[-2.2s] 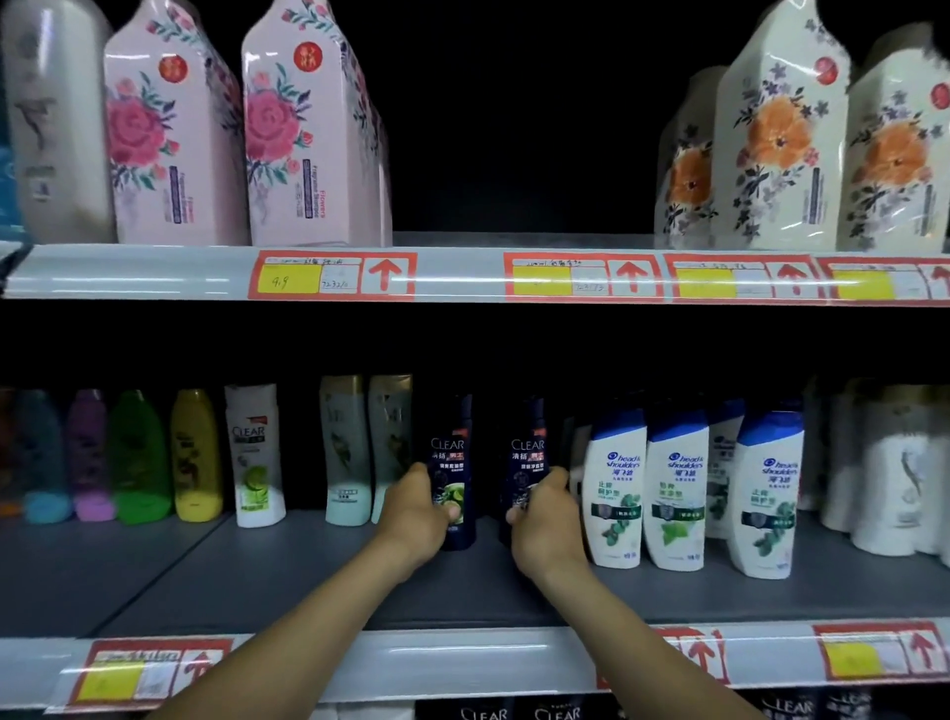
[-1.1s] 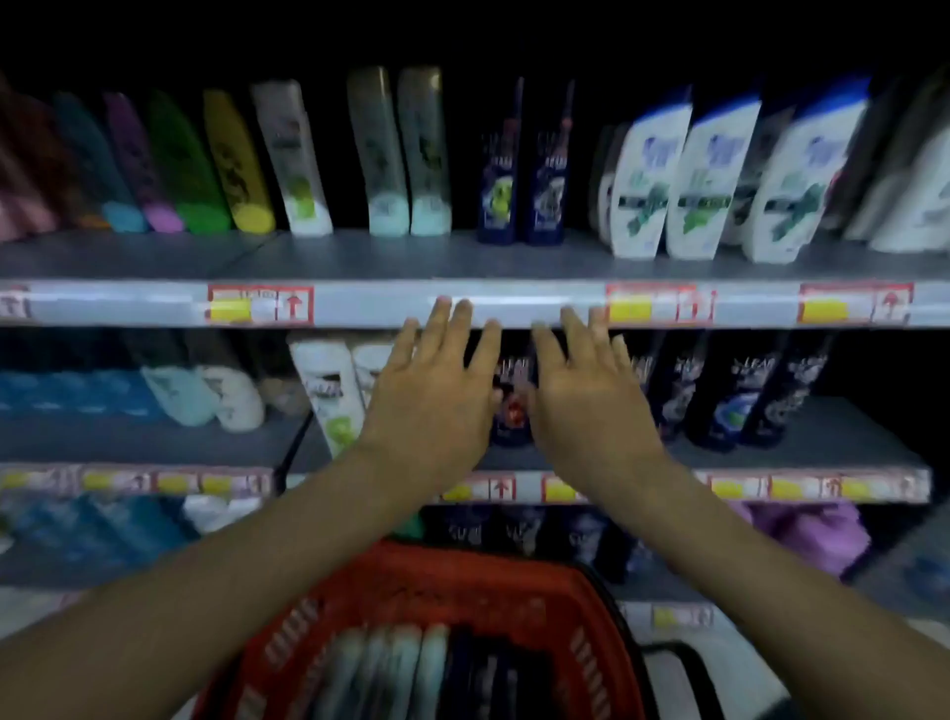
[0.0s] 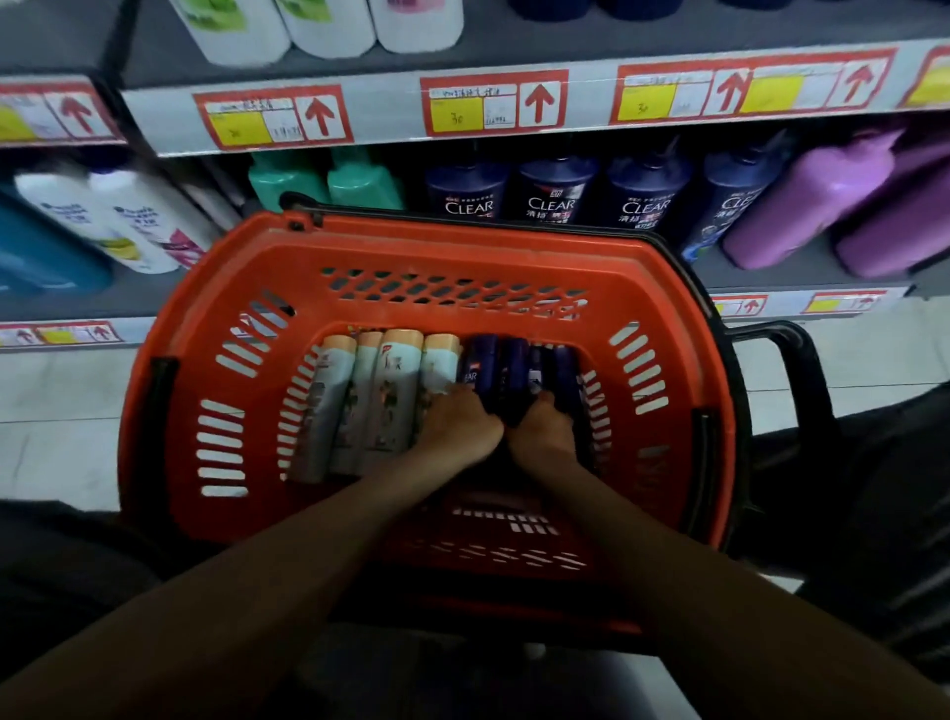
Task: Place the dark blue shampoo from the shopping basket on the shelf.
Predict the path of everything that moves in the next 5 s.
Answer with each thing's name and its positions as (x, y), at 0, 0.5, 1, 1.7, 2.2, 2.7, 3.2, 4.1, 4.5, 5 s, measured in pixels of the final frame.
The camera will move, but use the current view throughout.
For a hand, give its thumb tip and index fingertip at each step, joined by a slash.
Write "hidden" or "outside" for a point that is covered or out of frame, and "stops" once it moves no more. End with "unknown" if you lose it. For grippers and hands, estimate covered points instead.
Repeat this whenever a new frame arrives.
dark blue Clear shampoo bottle with lime label: (478, 383) (502, 403) (484, 408) outside hidden hidden hidden hidden hidden hidden
dark blue Clear shampoo bottle with grey label: (514, 386) (547, 404) (538, 396) outside hidden hidden hidden hidden hidden hidden
left hand: (489, 414)/(479, 403) (512, 423)/(496, 424) (506, 460)/(526, 421) unknown
right hand: (494, 414)/(530, 403) (557, 437)/(551, 427) (552, 425)/(535, 403) outside unknown

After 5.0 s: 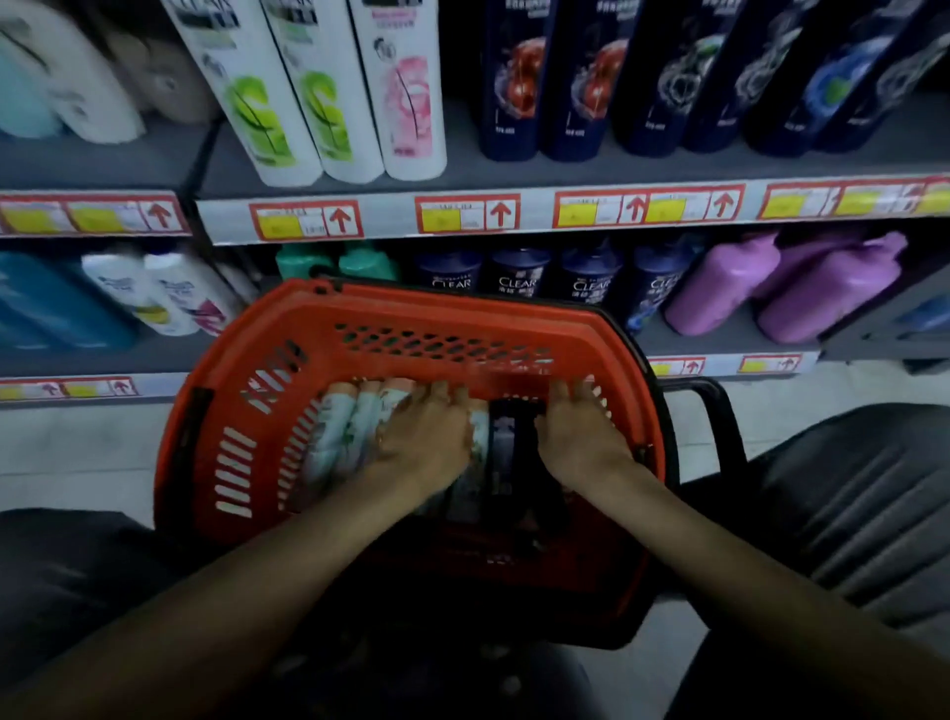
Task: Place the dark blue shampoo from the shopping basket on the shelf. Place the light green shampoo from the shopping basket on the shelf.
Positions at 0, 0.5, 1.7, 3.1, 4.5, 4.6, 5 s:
dark blue Clear shampoo bottle with lime label: (505, 453) (503, 442) (479, 295) outside outside stops
dark blue Clear shampoo bottle with lime label: (537, 463) (538, 443) (553, 294) outside outside stops
left hand: (467, 422)/(462, 389) (499, 456)/(501, 458) (469, 328)/(477, 276) outside outside (441, 127)/outside (367, 407)/(368, 344)
right hand: (547, 422)/(558, 385) (520, 459)/(524, 453) (528, 318)/(530, 270) outside outside (528, 69)/outside (458, 386)/(479, 332)

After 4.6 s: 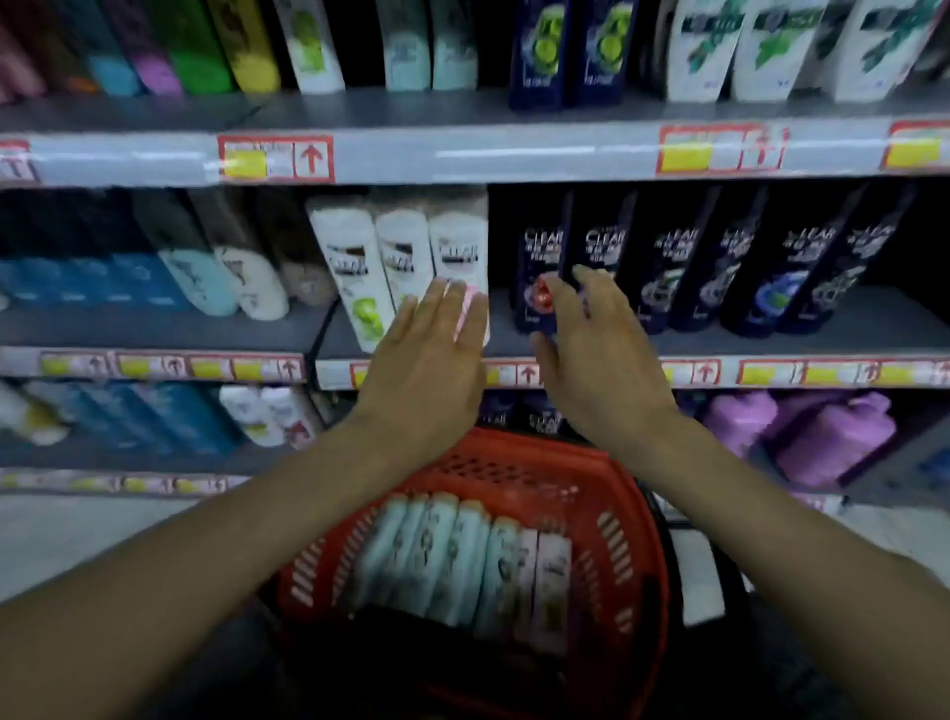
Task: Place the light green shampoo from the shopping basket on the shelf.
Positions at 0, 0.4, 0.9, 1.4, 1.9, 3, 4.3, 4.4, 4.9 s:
light green Slek shampoo bottle with gold cap: (426, 555) (426, 555) (426, 555) (436, 556) (431, 523) outside outside outside outside
light green Slek shampoo bottle with gold cap: (460, 563) (460, 563) (460, 563) (464, 564) (468, 542) outside outside stops
left hand: (483, 355)/(476, 281) (417, 523)/(422, 470) (420, 544)/(413, 549) (431, 571)/(429, 564) (430, 547)/(437, 519) (309, 5)/outside (392, 47)/(375, 18) (395, 46)/(381, 21) (382, 19)/outside
right hand: (534, 329)/(557, 270) (489, 511)/(508, 467) (448, 564)/(471, 560) (454, 568)/(469, 562) (473, 560)/(471, 541) outside (441, 47)/(457, 11) (442, 48)/(455, 12) (421, 70)/(467, 3)

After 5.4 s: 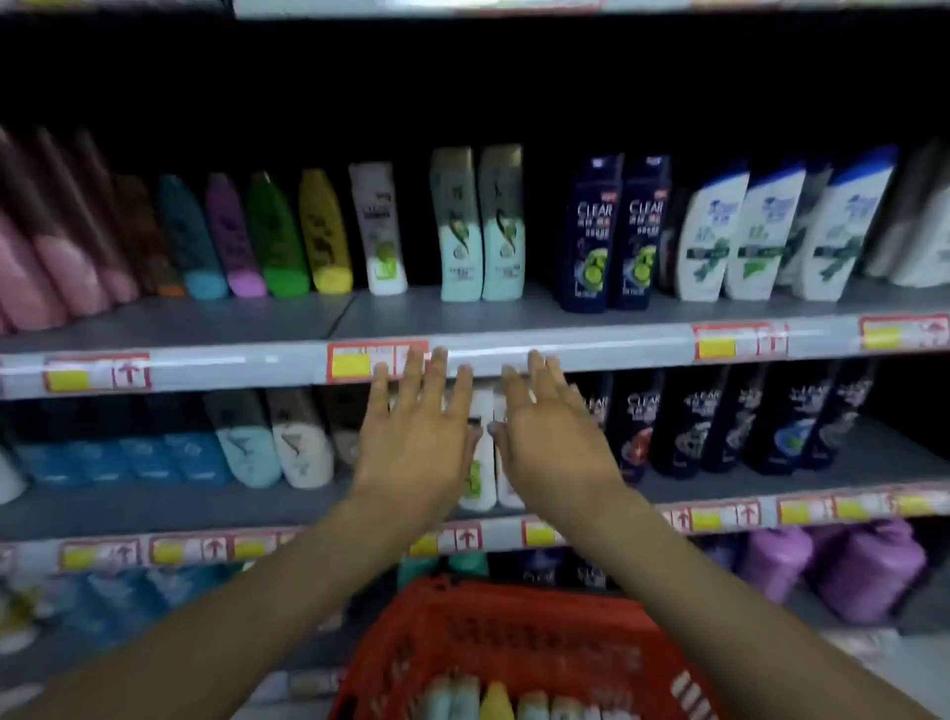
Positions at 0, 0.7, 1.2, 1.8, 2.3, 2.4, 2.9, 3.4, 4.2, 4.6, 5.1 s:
light green Slek shampoo bottle with gold cap: hidden outside outside outside (528, 710) (520, 670) (484, 414) (453, 214) (439, 233) (459, 228) (460, 226)
light green Slek shampoo bottle with gold cap: outside outside outside outside (574, 715) (567, 677) (547, 431) (512, 220) (523, 234) (509, 230) (509, 224)
left hand: (481, 415)/(462, 349) outside outside outside outside/(531, 702) (532, 706)/(522, 659) (505, 451)/(488, 395) (479, 247)/(457, 199) (456, 281)/(435, 255) (477, 276)/(458, 251) (468, 277)/(447, 248)
right hand: (496, 416)/(508, 350) outside outside outside outside/(572, 702) (569, 712)/(566, 669) (552, 460)/(544, 418) (512, 247)/(509, 205) (526, 271)/(532, 241) (514, 269)/(519, 243) (514, 282)/(533, 247)

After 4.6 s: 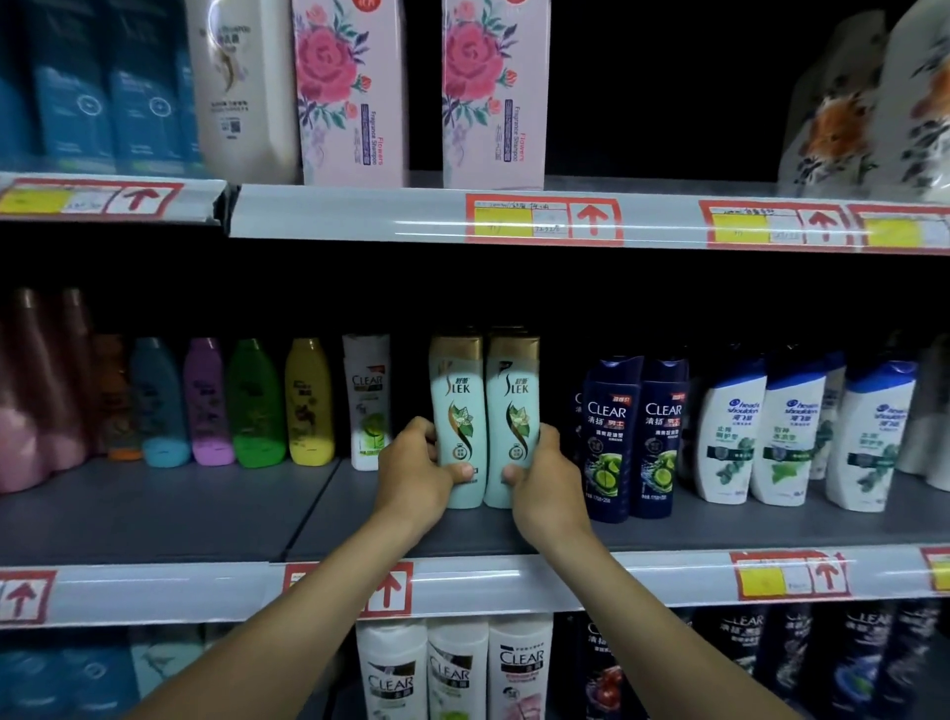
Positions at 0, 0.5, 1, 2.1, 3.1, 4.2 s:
left hand: (474, 470)/(454, 444) (465, 479)/(443, 441) outside/(488, 666) outside outside outside
right hand: (517, 465)/(523, 433) (518, 488)/(538, 443) outside/(544, 632) outside outside outside

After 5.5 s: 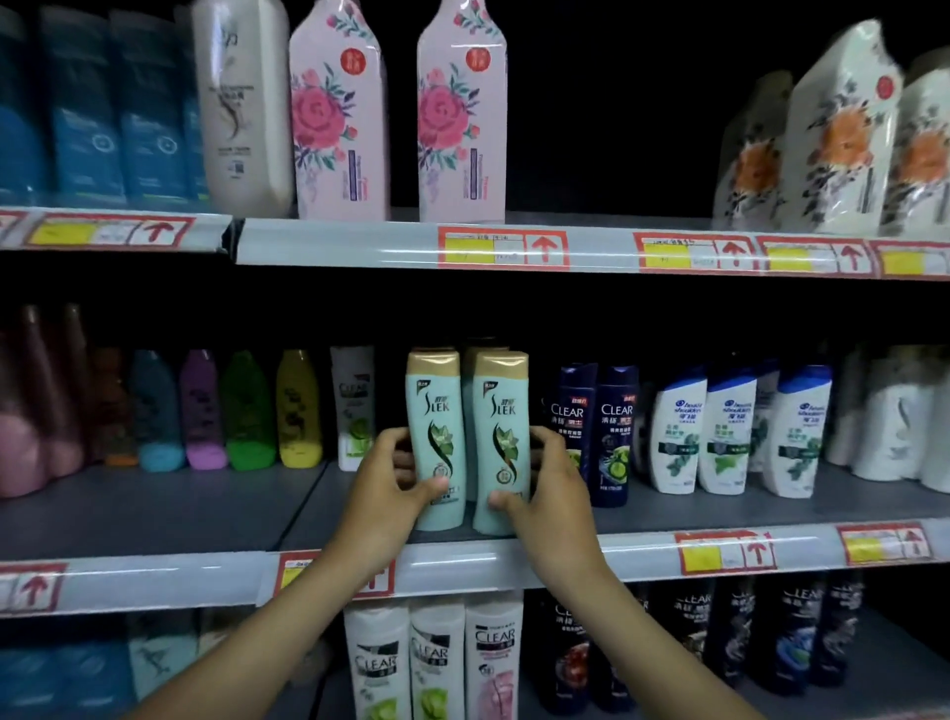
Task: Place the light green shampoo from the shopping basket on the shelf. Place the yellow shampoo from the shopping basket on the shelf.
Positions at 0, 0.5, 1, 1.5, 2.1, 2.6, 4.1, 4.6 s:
light green Slek shampoo bottle with gold cap: (436, 439) (440, 435) (438, 418) stops
light green Slek shampoo bottle with gold cap: (502, 442) (494, 435) (491, 418) stops
yellow Rejoice shampoo bottle: hidden hidden hidden outside outside outside outside (169, 477)
yellow Rejoice shampoo bottle: outside outside outside outside outside outside outside (241, 485)
left hand: (444, 473)/(425, 433) (445, 483)/(436, 456) (452, 533)/(418, 463) outside outside outside outside (183, 498)/(192, 455)
right hand: (492, 489)/(520, 429) (494, 485)/(510, 435) (499, 526)/(521, 461) outside outside outside outside (256, 497)/(268, 455)

